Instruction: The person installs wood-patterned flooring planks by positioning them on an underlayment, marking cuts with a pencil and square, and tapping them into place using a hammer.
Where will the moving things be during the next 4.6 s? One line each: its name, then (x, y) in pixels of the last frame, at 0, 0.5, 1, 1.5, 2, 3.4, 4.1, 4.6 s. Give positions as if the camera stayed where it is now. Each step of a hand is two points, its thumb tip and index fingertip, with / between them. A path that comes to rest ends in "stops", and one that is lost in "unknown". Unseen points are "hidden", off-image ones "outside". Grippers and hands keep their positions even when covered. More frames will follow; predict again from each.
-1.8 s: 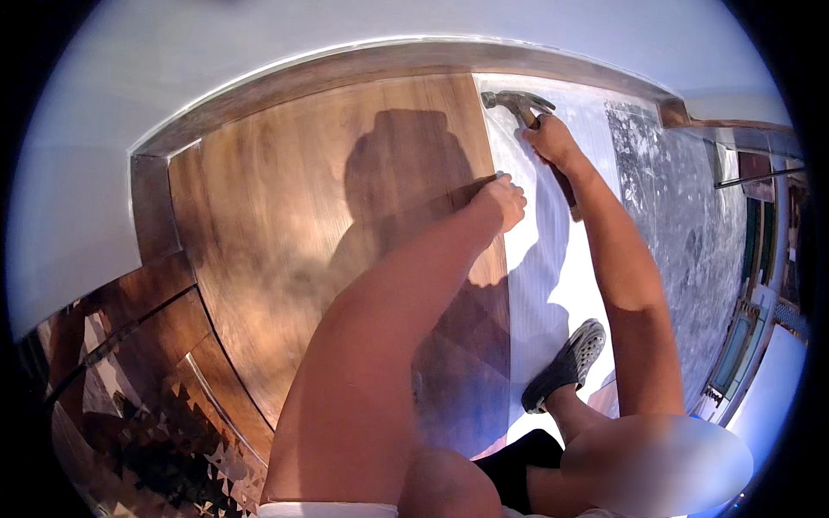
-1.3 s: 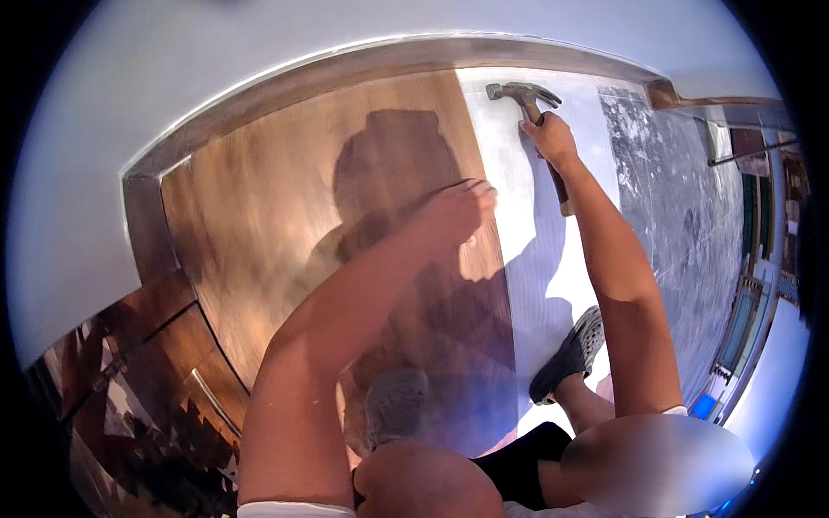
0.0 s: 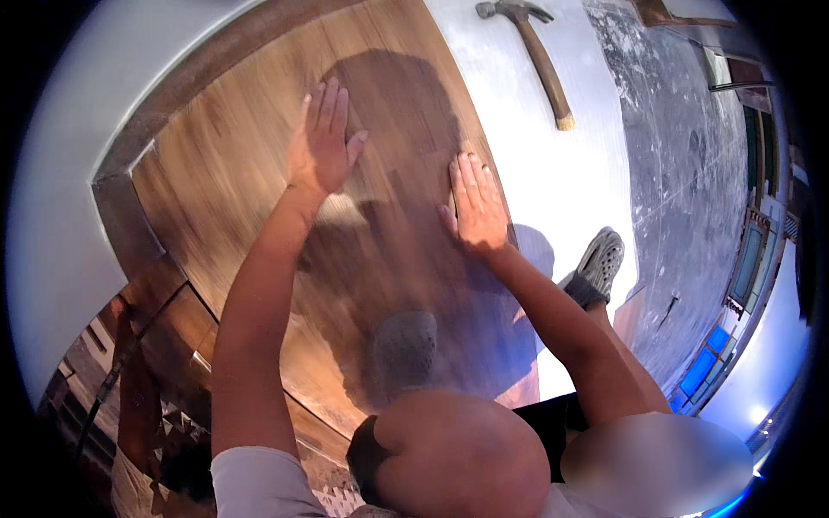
small wood-patterned offcut block: (468, 177) (484, 145) (657, 294) hidden hidden hidden hidden hidden
left hand: (363, 131)/(345, 88) (429, 204)/(431, 151) (421, 220)/(424, 172) (398, 211)/(382, 171) (393, 207)/(380, 169) (409, 215)/(387, 171) (402, 90)/(402, 75) (477, 33)/(463, 26)
right hand: (444, 204)/(457, 162) (482, 159)/(494, 128) (653, 296)/(659, 282) (599, 383)/(601, 375) (538, 406)/(537, 398) (522, 400)/(521, 396) (522, 450)/(522, 448) (460, 473)/(459, 473)

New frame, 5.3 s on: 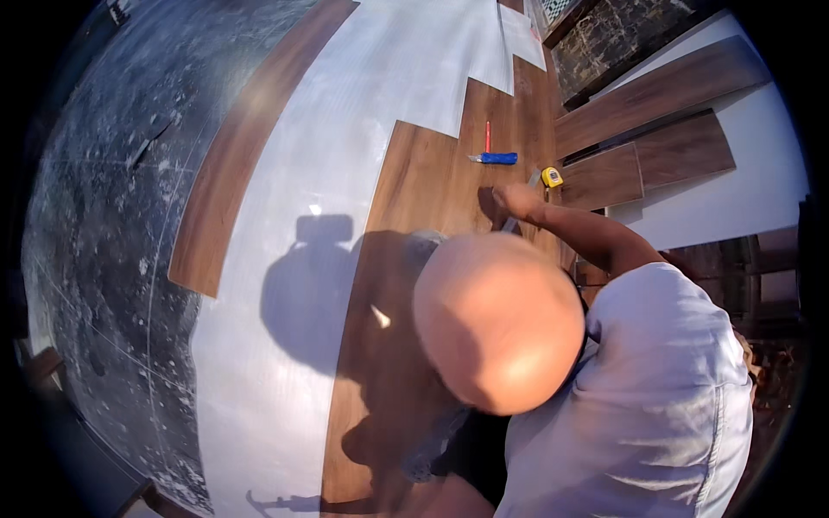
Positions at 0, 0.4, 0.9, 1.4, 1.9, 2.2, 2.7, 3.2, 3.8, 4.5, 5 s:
claw hammer with wooden handle: hidden hidden (290, 125) (390, 84) (354, 71) (349, 61) (345, 74) (341, 74) stops
red pencil: (488, 136) (479, 123) (512, 106) (511, 103) (511, 103) (510, 103) (512, 112) (511, 103) (511, 103) (504, 114) (503, 101)
left hand: (289, 509)/(267, 511) (252, 485)/(190, 469) (265, 190)/(256, 143) (380, 120)/(368, 96) (345, 104)/(335, 82) (338, 98)/(331, 75) (348, 103)/(332, 86) (331, 107)/(317, 88) (328, 108)/(314, 90) (271, 93)/(267, 84) (234, 174)/(230, 163)
right hand: (499, 207)/(505, 206) (484, 140)/(489, 136) (513, 124)/(513, 122) (513, 124)/(514, 121) (515, 128)/(516, 125) (517, 128)/(517, 126) (506, 123)/(506, 126) (512, 133)/(512, 129) (510, 132)/(511, 127) (502, 138)/(503, 137) (509, 123)/(502, 112)

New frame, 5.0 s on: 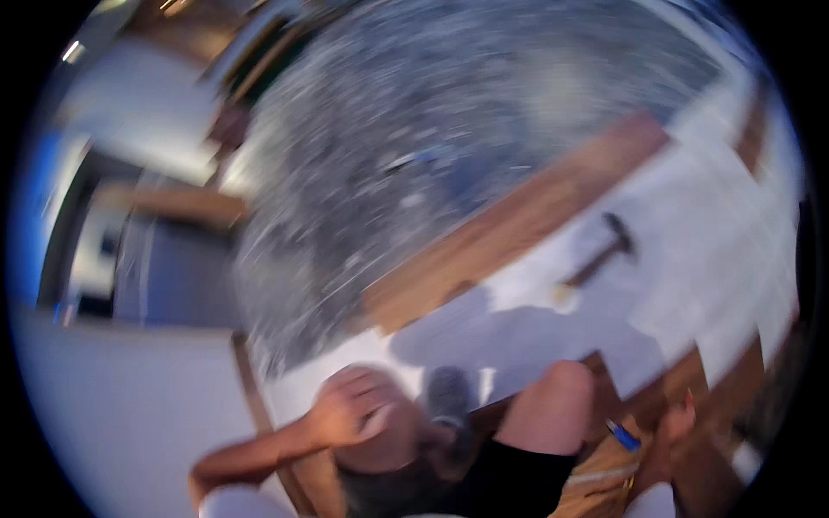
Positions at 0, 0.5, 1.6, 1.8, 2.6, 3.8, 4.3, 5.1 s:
long wood-patterned flooring plank: (175, 203) (175, 203) (175, 203) (175, 203) (175, 203) (168, 209) (182, 178) (206, 334)
left hand: (388, 410)/(393, 397) (408, 388)/(397, 385) (223, 361)/(238, 364) (186, 290)/(201, 295) (115, 216)/(121, 218) (93, 196)/(97, 198) (77, 179)/(81, 180) (189, 200)/(206, 202)
right hand: (681, 407)/(690, 390) (635, 345)/(641, 341) (550, 136)/(566, 148) (439, 74)/(454, 74) (207, 121)/(214, 126) (130, 166)/(133, 168) (143, 164)/(143, 170) (62, 256)/(68, 268)

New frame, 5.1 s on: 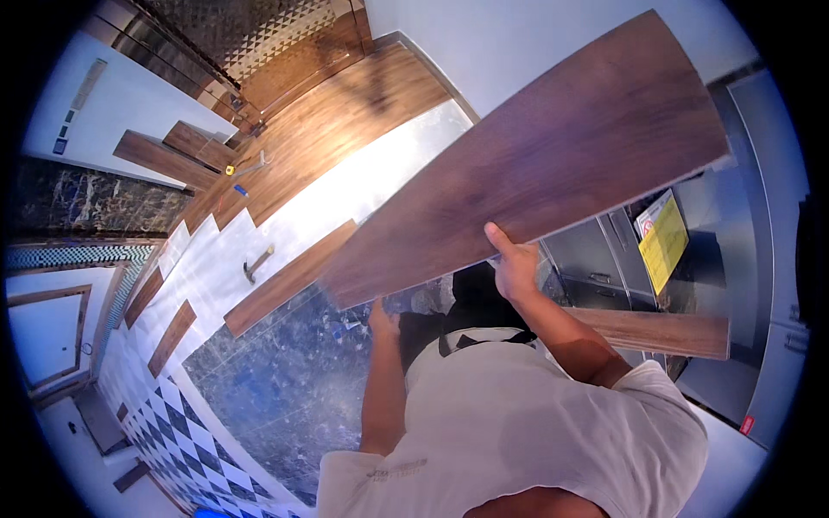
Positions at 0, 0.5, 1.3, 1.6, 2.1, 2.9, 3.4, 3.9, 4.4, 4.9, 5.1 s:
long wood-patterned flooring plank: (512, 181) (397, 218) (388, 184) (389, 176) (390, 178) (392, 178) (396, 182) (402, 180) (386, 189) (380, 187) (379, 186)
left hand: (377, 293)/(382, 293) (310, 258)/(315, 255) (347, 202)/(350, 201) (347, 196)/(350, 193) (350, 197)/(353, 194) (354, 188)/(353, 187) (350, 191)/(352, 190) (347, 186)/(348, 188) (339, 195)/(342, 197) stops
right hand: (491, 228)/(500, 212) (423, 143)/(419, 145) (430, 143)/(430, 144) (431, 142)/(431, 142) (432, 142)/(433, 143) (437, 139)/(436, 139) (434, 139)/(433, 140) (443, 131)/(443, 135) (452, 129)/(454, 132) (459, 128)/(458, 130) (460, 128)/(459, 130)

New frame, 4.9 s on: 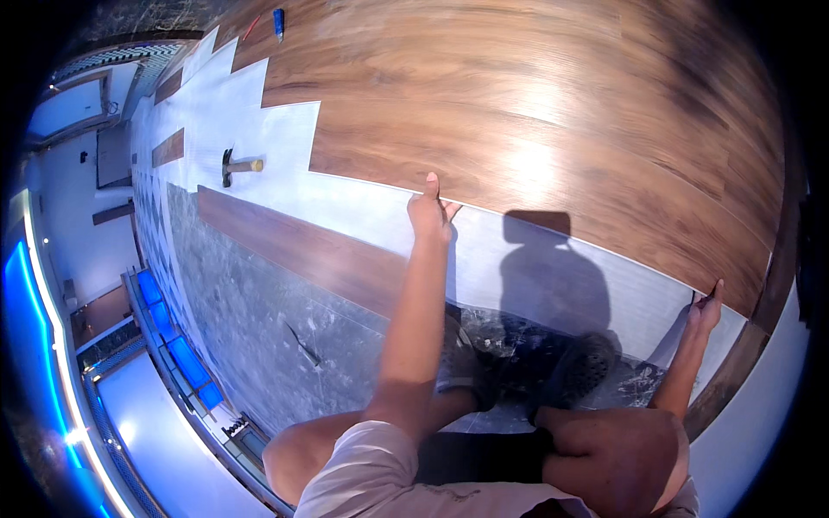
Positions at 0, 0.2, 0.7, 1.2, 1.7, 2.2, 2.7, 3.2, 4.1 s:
long wood-patterned flooring plank: (538, 166) (536, 164) (555, 177) (584, 207) (608, 213) (608, 208) (613, 210) (614, 216) (590, 219)
left hand: (432, 174)/(438, 177) (434, 176)/(437, 178) (408, 167)/(411, 166) (362, 166)/(370, 165) (386, 164)/(397, 166) (398, 167)/(408, 167) (404, 163)/(415, 167) (404, 172)/(411, 177) (403, 177)/(410, 189)
right hand: (720, 282)/(715, 276) (720, 282)/(715, 276) (711, 296)/(704, 292) (692, 272)/(680, 272) (707, 280)/(693, 279) (717, 280)/(706, 277) (717, 287)/(700, 290) (714, 283)/(697, 296) (716, 288)/(701, 301)

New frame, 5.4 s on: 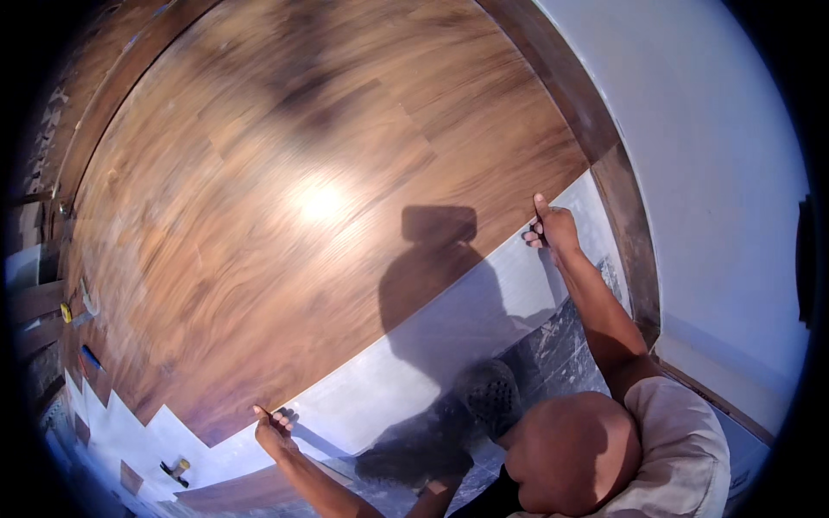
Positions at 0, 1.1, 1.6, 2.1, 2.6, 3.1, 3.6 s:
long wood-patterned flooring plank: (378, 282) (366, 281) (375, 263) (376, 262) (342, 279) (342, 279) (317, 293)
left hand: (253, 407)/(271, 414) (277, 351)/(254, 343) (286, 343)/(255, 329) (284, 345)/(254, 330) (286, 371)/(269, 348) (268, 470)/(256, 462) (209, 415)/(205, 419)
right hand: (537, 194)/(537, 222) (478, 180)/(483, 162) (476, 185)/(478, 155) (517, 160)/(527, 132) (520, 148)/(523, 130) (524, 144)/(527, 124) (528, 179)/(530, 174)

